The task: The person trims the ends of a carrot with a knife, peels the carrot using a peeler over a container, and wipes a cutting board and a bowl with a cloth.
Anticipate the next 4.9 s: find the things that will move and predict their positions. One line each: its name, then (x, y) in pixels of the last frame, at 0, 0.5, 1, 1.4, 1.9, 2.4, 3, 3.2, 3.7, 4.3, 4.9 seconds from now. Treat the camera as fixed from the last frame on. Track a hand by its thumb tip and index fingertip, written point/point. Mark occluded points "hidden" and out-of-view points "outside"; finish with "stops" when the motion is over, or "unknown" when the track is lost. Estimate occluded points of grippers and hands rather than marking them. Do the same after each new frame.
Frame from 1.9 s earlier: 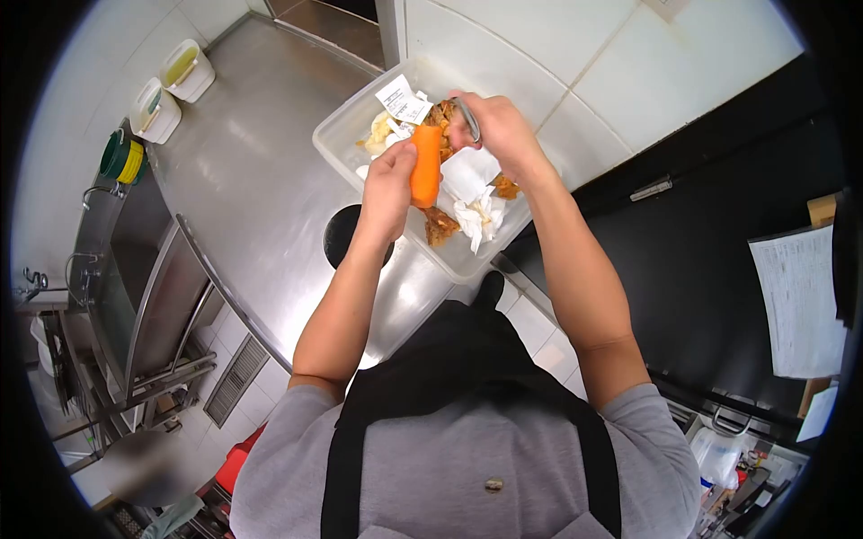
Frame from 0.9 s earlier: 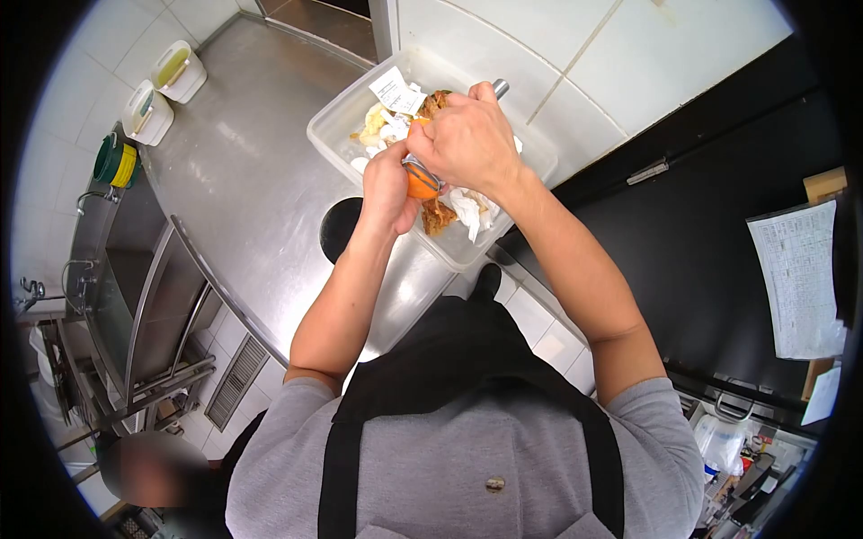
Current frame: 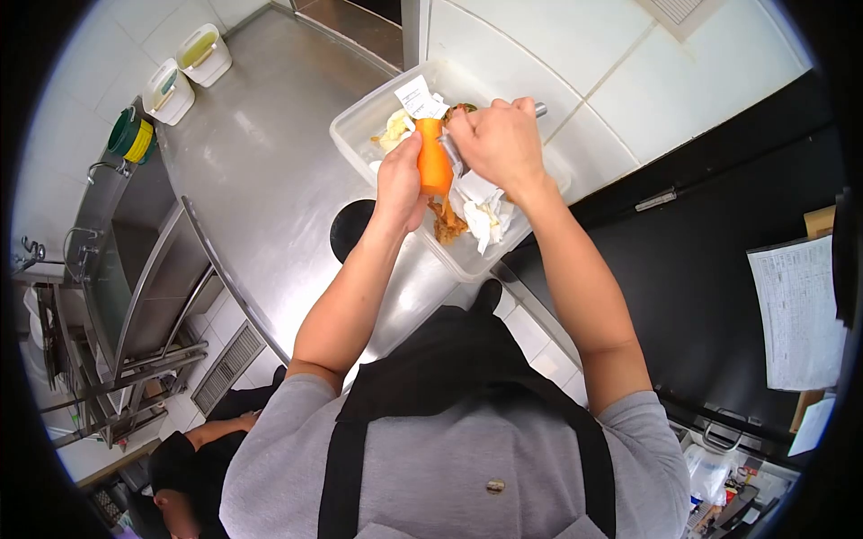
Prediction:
carrot: (433, 156) (439, 177) (446, 178) (434, 163) (432, 173) (434, 171) (442, 176) (439, 165) (436, 161) (438, 167) (428, 166)
metal peeler: (465, 146) (452, 175) (527, 110) (462, 154) (451, 174) (451, 166) (516, 116) (478, 125) (486, 150) (462, 168) (484, 110)
left hand: (415, 134)/(437, 134) (424, 143)/(445, 145) (435, 150)/(460, 158) (419, 143)/(439, 142) (422, 146)/(439, 147) (424, 143)/(444, 148) (431, 148)/(452, 155) (433, 139)/(444, 139) (423, 134)/(448, 140) (425, 138)/(447, 140) (418, 140)/(441, 149)
right hand: (459, 115)/(475, 144) (444, 135)/(465, 153) (490, 88)/(504, 112) (457, 128)/(474, 149) (445, 141)/(463, 156) (441, 136)/(461, 153) (487, 91)/(504, 114) (490, 91)/(501, 122) (481, 114)/(492, 142) (451, 138)/(471, 156) (480, 82)/(495, 108)

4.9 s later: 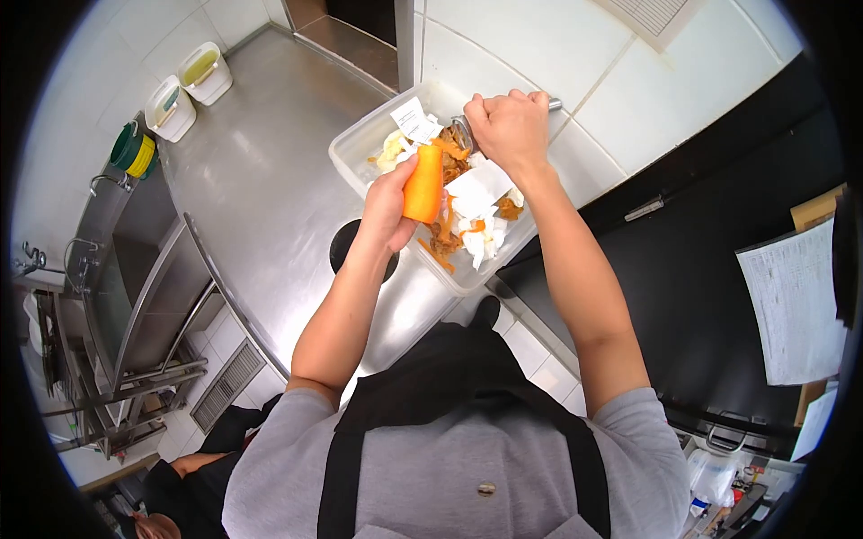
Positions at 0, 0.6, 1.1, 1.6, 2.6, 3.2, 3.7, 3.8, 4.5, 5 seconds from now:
carrot: (423, 185) (425, 190) (428, 185) (430, 191) (434, 194) (428, 193) (429, 185) (425, 184) (432, 191) (437, 197)
metal peeler: (475, 131) (443, 187) (477, 140) (449, 191) (457, 166) (444, 189) (496, 128) (462, 155) (476, 147) (463, 162)
right hand: (470, 104)/(485, 128) (435, 159)/(455, 175) (478, 110)/(491, 134) (437, 158)/(459, 177) (444, 143)/(462, 160) (436, 158)/(456, 175) (469, 104)/(484, 124) (459, 120)/(475, 141) (471, 119)/(487, 141) (451, 138)/(472, 155)

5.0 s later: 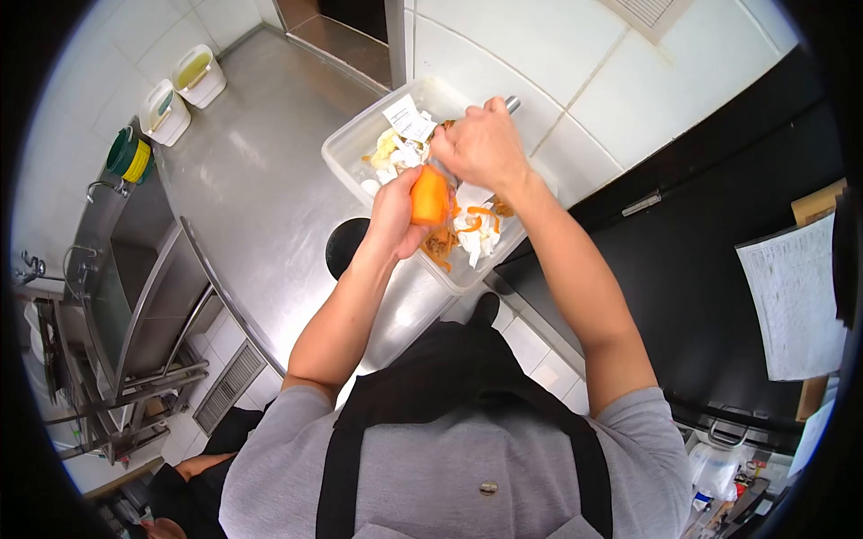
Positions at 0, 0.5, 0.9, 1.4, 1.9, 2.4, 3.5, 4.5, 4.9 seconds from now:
carrot: (430, 195) (417, 181) (424, 185) (416, 191) (419, 187) (427, 192) (427, 201) (409, 257) (449, 419)
metal peeler: (456, 159) (439, 187) (487, 120) (434, 187) (446, 168) (465, 139) (453, 164) (471, 170) (482, 174)
left hand: (416, 167)/(443, 171) (406, 156)/(428, 156) (408, 164)/(439, 167) (408, 160)/(430, 159) (404, 162)/(427, 162) (418, 169)/(444, 176) (414, 167)/(442, 168) (389, 233)/(406, 218) (447, 404)/(440, 387)
right hand: (442, 135)/(464, 152) (430, 152)/(451, 170) (456, 101)/(474, 120) (422, 155)/(441, 171) (433, 141)/(455, 159) (459, 111)/(477, 133) (435, 144)/(454, 160) (435, 102)/(461, 134) (507, 140)/(441, 169)

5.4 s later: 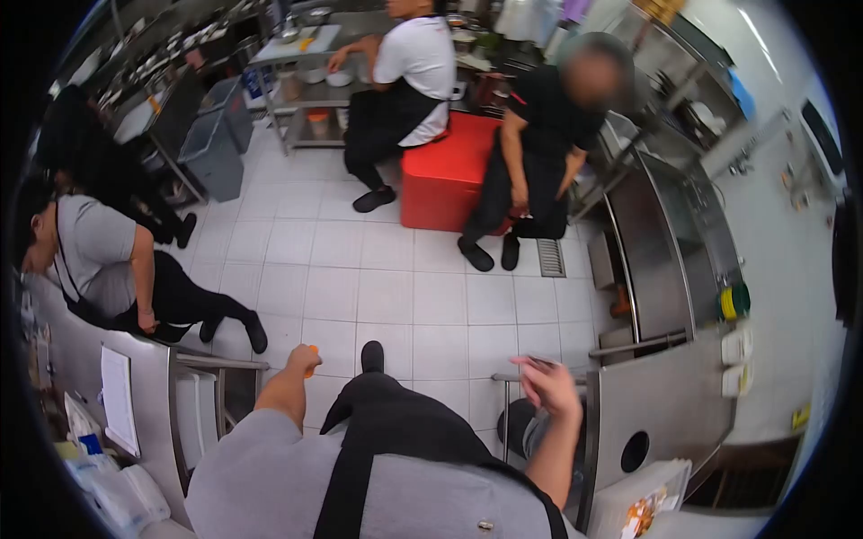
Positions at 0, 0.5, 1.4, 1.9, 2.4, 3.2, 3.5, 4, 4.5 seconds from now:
carrot: (311, 354) (263, 347) (214, 128) (282, 14) (295, 28) stops
metal peeler: (542, 365) (380, 206) (272, 99) (289, 35) (308, 22) (304, 11) (308, 4) stops
blue-purple cloth: hidden hidden hidden (406, 17) (406, 17) (406, 17) (406, 17) (399, 21) (362, 28)
left hand: (321, 356)/(308, 352) (273, 336)/(264, 345) (216, 125)/(217, 127) (280, 20)/(282, 14) (293, 31)/(295, 30) (308, 10)/(310, 15) stops
right hand: (525, 372)/(515, 366) (451, 363)/(451, 363) (270, 101)/(273, 106) (286, 37)/(287, 37) (305, 23)/(306, 25) (371, 12)/(377, 16) (386, 15)/(398, 14) (385, 21)/(390, 21) (372, 22)/(376, 25)

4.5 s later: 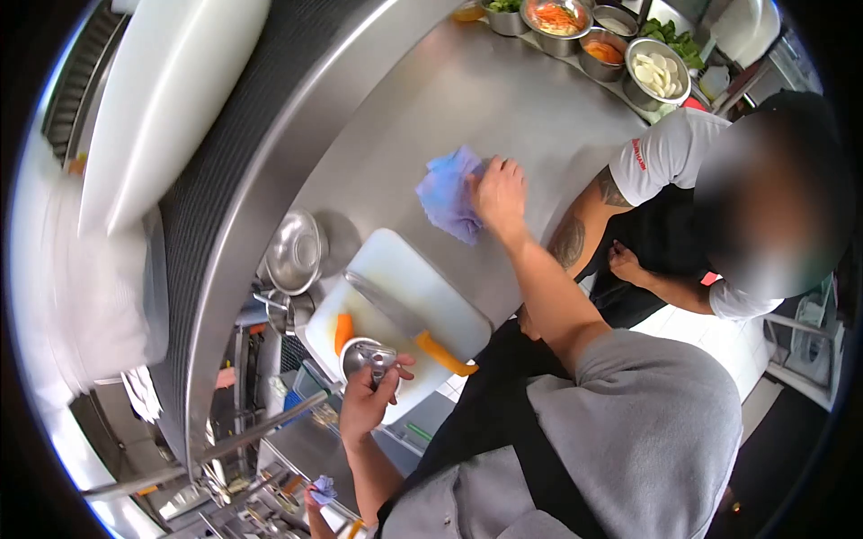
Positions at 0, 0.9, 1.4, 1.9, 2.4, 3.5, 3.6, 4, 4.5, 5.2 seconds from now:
metal peeler: (380, 365) (371, 440) (396, 379) (395, 385) (367, 406) (401, 425) (398, 423) (342, 415) (350, 394) (383, 313)
blue-purple cloth: (452, 194) (459, 214) (404, 355) (411, 352) (358, 374) (424, 397) (418, 389) (413, 295) (453, 289) (424, 258)
small steel bowl: (364, 361) (364, 361) (364, 361) (364, 361) (364, 361) (364, 361) (364, 361) (364, 361) (376, 366) (428, 290)
left hand: (393, 368)/(405, 363) (376, 446)/(380, 432) (409, 380)/(417, 379) (401, 391)/(406, 387) (371, 407)/(373, 399) (405, 432)/(406, 423) (404, 434)/(405, 429) (362, 408)/(362, 418) (365, 394)/(368, 399) (407, 326)/(408, 329)
right hand: (481, 176)/(491, 170) (437, 254)/(437, 221) (393, 372)/(387, 349) (423, 371)/(421, 355) (373, 397)/(355, 391) (391, 418)/(408, 394) (386, 407)/(403, 383) (378, 310)/(386, 305) (423, 299)/(428, 290) (428, 301)/(421, 282)

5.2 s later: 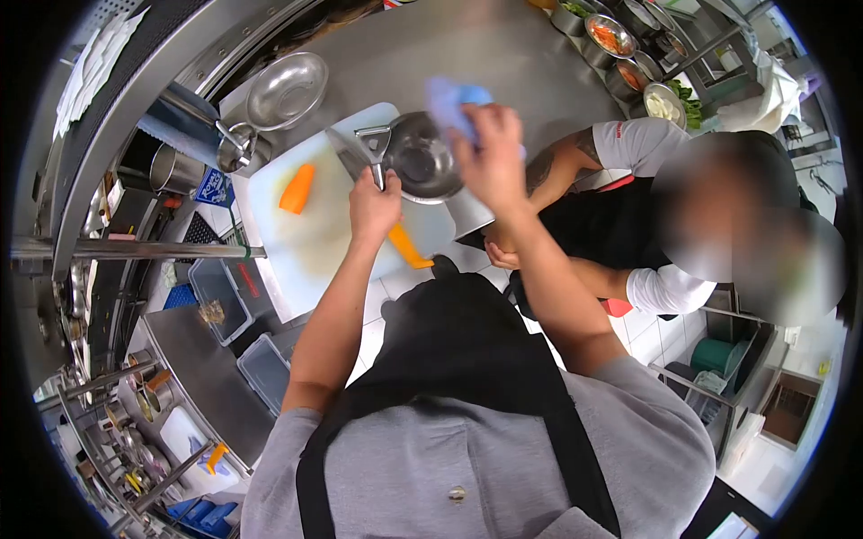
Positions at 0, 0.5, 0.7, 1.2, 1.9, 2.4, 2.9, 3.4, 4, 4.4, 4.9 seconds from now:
metal peeler: (376, 155) (264, 202) (244, 242) (222, 276) (211, 252) (232, 252) (231, 254) (221, 235) (384, 131) (383, 126) (251, 309)
blue-purple cloth: (457, 109) (334, 207) (310, 206) (244, 235) (276, 207) (266, 215) (301, 232) (305, 203) (502, 256) (472, 257) (319, 231)
small steel bowl: (423, 158) (325, 187) (298, 225) (255, 207) (273, 239) (279, 199) (286, 228) (284, 214) (434, 135) (457, 116) (457, 116)
left hand: (395, 176)/(390, 184) (290, 207)/(278, 201) (270, 251)/(266, 246) (230, 256)/(227, 236) (243, 259)/(245, 259) (257, 239)/(259, 240) (258, 257)/(262, 255) (257, 239)/(260, 237) (406, 132)/(408, 138) (401, 134)/(405, 140) (247, 311)/(260, 296)
right hand: (460, 132)/(467, 108) (319, 231)/(321, 223) (308, 242)/(312, 233) (226, 252)/(235, 243) (278, 261)/(260, 249) (242, 226)/(241, 201) (291, 249)/(294, 232) (291, 228)/(284, 210) (507, 240)/(487, 229) (474, 249)/(456, 232) (319, 260)/(333, 225)

